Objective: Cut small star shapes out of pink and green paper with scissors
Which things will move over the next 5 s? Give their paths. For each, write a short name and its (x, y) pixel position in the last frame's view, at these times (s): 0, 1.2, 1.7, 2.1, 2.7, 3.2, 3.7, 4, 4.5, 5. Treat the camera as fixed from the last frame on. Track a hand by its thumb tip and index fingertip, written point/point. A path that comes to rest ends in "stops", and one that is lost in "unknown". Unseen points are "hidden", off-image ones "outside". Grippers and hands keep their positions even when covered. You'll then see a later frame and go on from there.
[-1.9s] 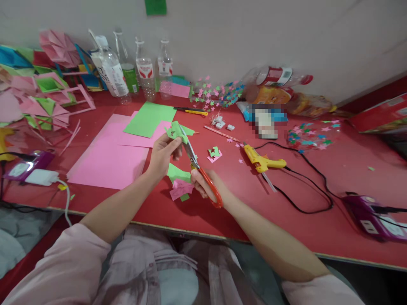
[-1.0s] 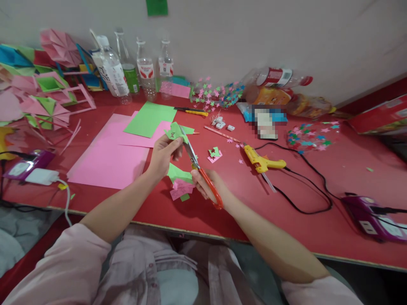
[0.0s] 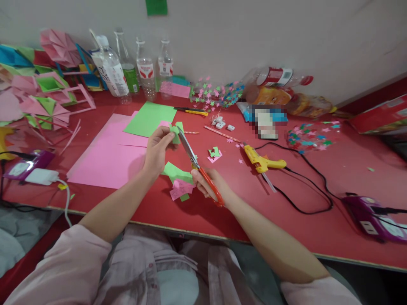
right hand: (186, 168)/(201, 182) (190, 167)/(203, 182) (189, 166)/(202, 180) (189, 168)/(202, 181) (190, 169)/(202, 181) (189, 168)/(203, 180) (188, 169)/(205, 180) (188, 169)/(205, 180) (194, 166)/(202, 182) (195, 168)/(203, 183)

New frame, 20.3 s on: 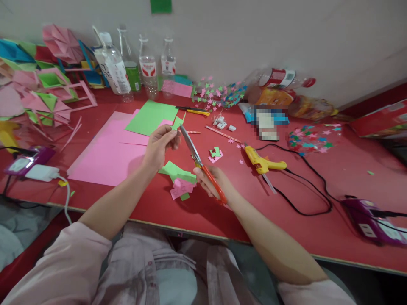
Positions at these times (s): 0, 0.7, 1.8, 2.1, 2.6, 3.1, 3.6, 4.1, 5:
small green paper piece: (177, 124) (178, 122) (182, 129) (183, 128) (183, 129) stops

